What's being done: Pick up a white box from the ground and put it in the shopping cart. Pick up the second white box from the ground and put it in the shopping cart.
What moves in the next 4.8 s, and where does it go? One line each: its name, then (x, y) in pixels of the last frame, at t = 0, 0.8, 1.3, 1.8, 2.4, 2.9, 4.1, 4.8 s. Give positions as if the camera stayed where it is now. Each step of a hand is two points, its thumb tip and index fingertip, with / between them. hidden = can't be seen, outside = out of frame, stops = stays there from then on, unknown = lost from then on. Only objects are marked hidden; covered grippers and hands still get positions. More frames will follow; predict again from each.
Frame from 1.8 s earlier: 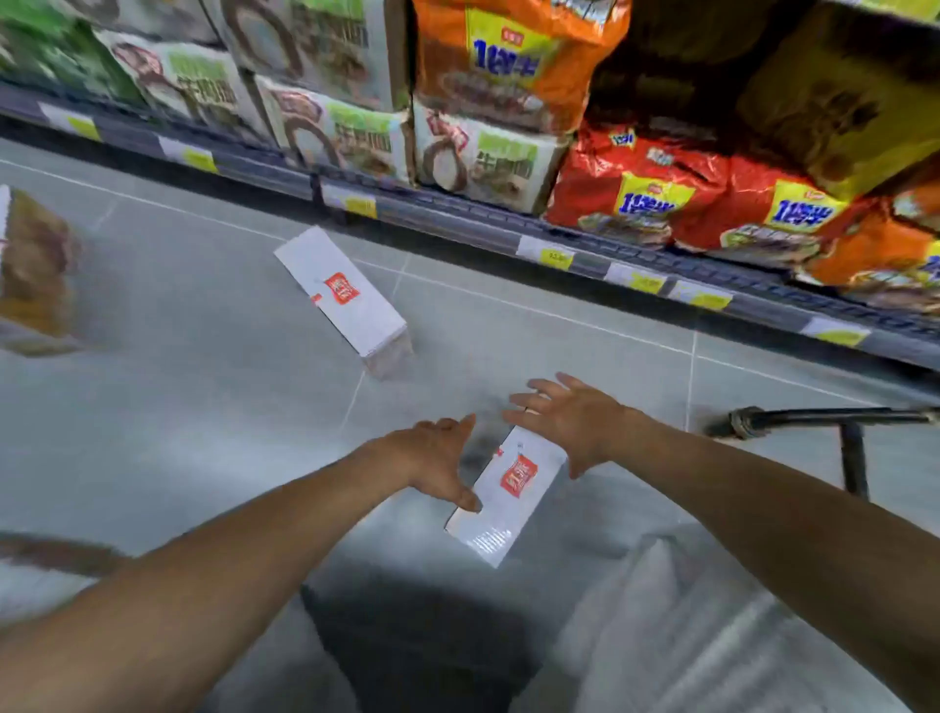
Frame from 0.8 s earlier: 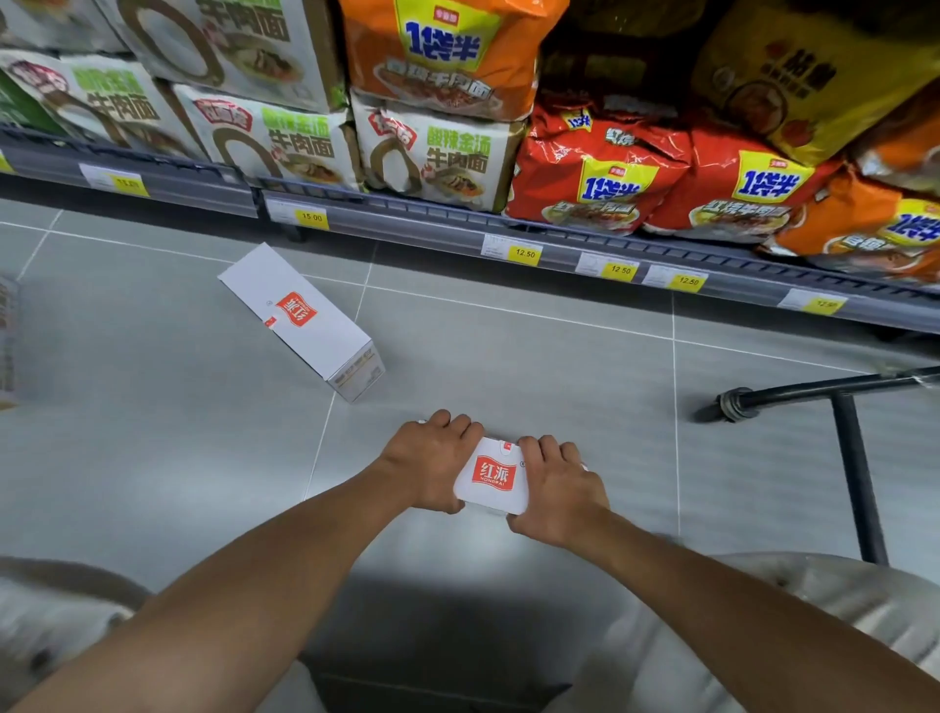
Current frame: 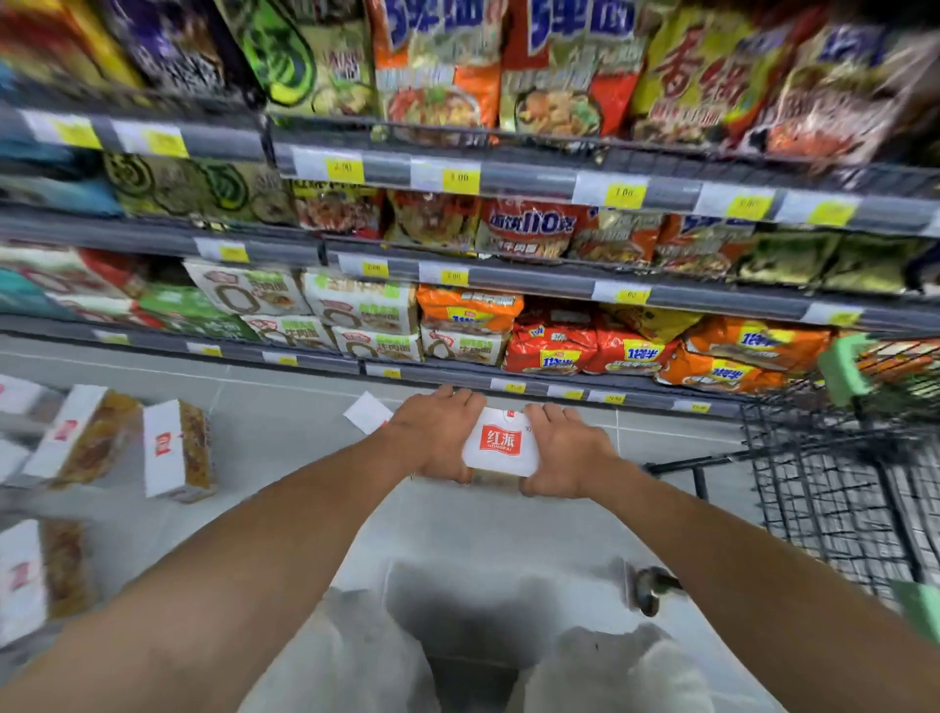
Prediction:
white box with red logo and yellow sides: (501, 445) outside outside outside outside (912, 457) (893, 442) (893, 442)
left hand: (482, 477)/(478, 408) (841, 173)/outside outside outside outside (842, 420)/(893, 435) outside outside
right hand: (516, 482)/(526, 413) outside outside outside outside (858, 487)/(912, 499) outside outside

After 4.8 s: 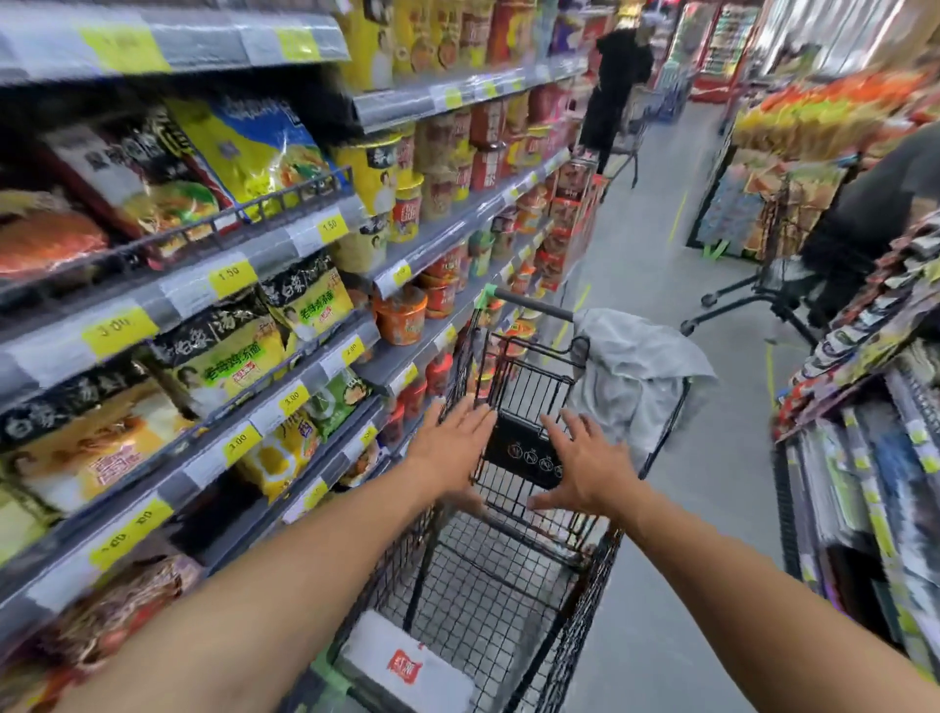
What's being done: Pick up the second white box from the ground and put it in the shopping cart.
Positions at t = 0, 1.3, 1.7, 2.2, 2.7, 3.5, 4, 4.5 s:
left hand: (487, 504)/(491, 404) outside unknown
right hand: (523, 503)/(544, 407) outside outside outside outside outside outside outside

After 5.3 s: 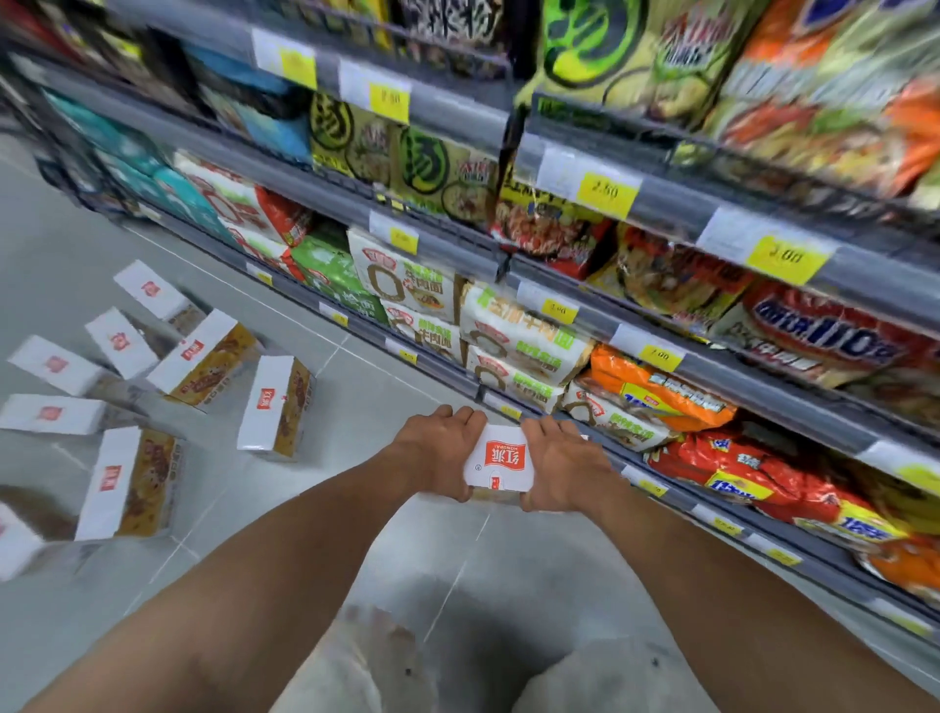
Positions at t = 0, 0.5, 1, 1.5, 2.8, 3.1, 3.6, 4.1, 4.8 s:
white box with red logo and yellow sides: (502, 460) (279, 15) hidden hidden hidden hidden outside outside outside
left hand: (475, 491)/(483, 416) outside unknown
right hand: (514, 499)/(524, 426) (342, 116)/outside unknown

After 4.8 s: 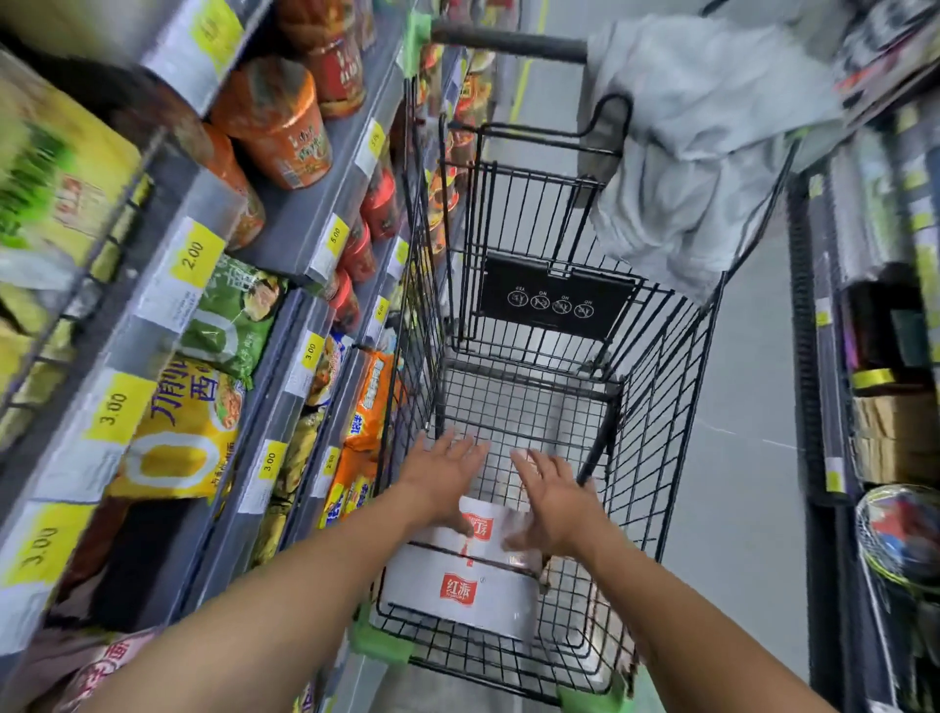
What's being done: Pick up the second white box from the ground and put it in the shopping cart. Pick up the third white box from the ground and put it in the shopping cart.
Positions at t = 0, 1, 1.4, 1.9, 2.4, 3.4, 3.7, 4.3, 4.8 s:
left hand: (474, 527)/(484, 433) outside/(409, 591) outside unknown
right hand: (500, 541)/(514, 443) outside/(572, 537) outside unknown

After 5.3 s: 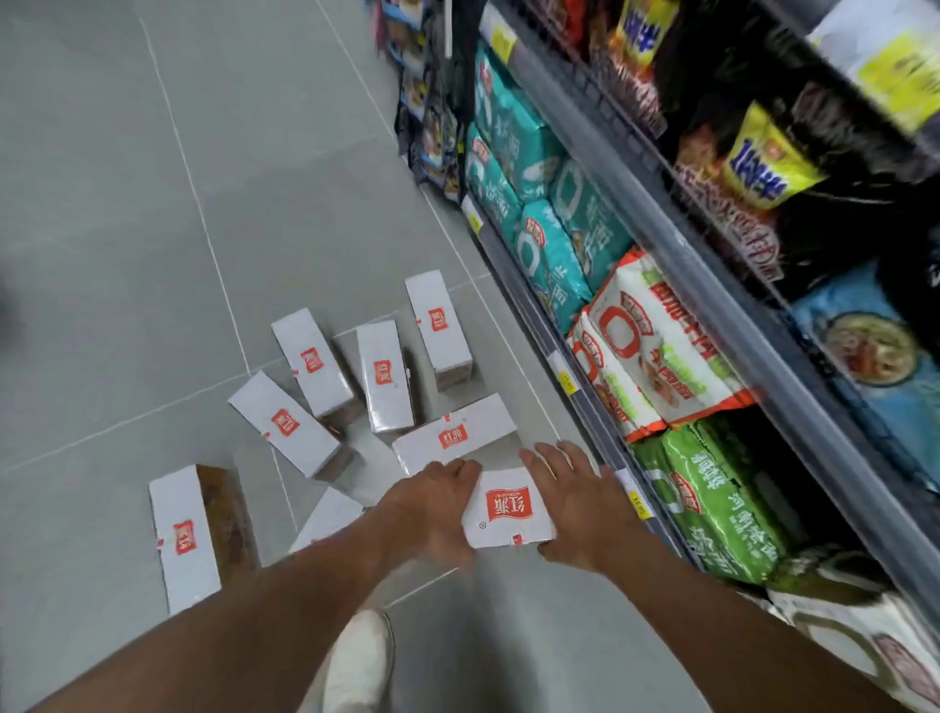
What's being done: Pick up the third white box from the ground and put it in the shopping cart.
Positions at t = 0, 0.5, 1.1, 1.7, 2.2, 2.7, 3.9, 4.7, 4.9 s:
white box with red logo and yellow sides: (508, 507) (607, 629) hidden hidden hidden hidden hidden hidden hidden

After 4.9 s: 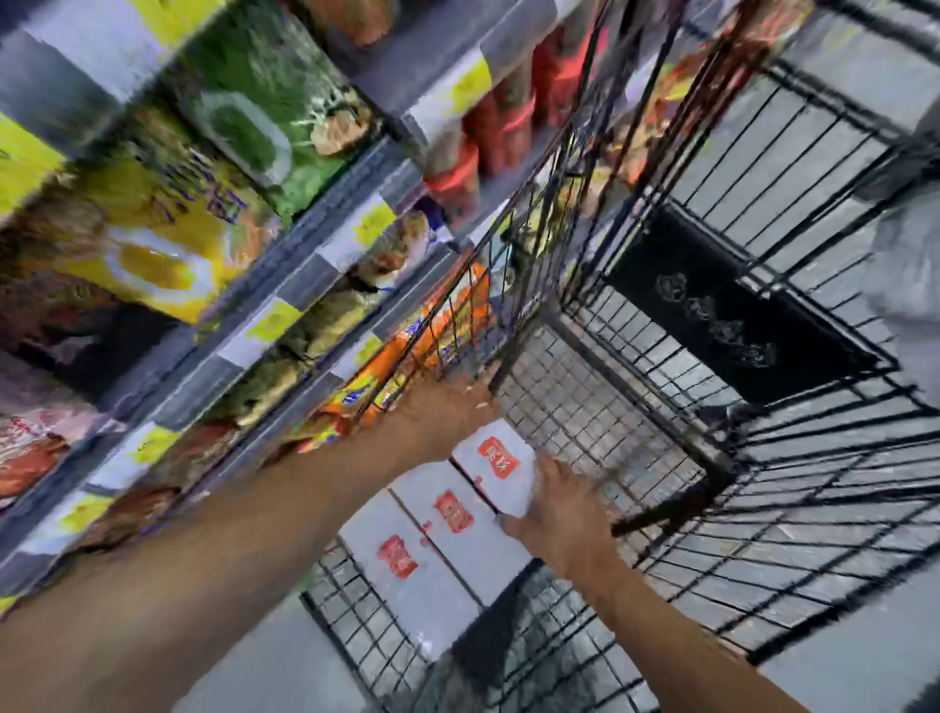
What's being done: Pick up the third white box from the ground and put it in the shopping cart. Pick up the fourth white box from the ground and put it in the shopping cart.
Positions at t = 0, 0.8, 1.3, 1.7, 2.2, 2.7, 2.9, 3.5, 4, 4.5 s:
white box with red logo and yellow sides: (496, 463) (505, 475) (521, 438) (521, 438) (521, 438) hidden hidden hidden hidden hidden
left hand: (450, 434)/(479, 412) (457, 455)/(491, 388) (337, 589)/(329, 451) unknown
right hand: (496, 519)/(531, 461) (499, 493)/(545, 427) (325, 669)/(426, 478) unknown

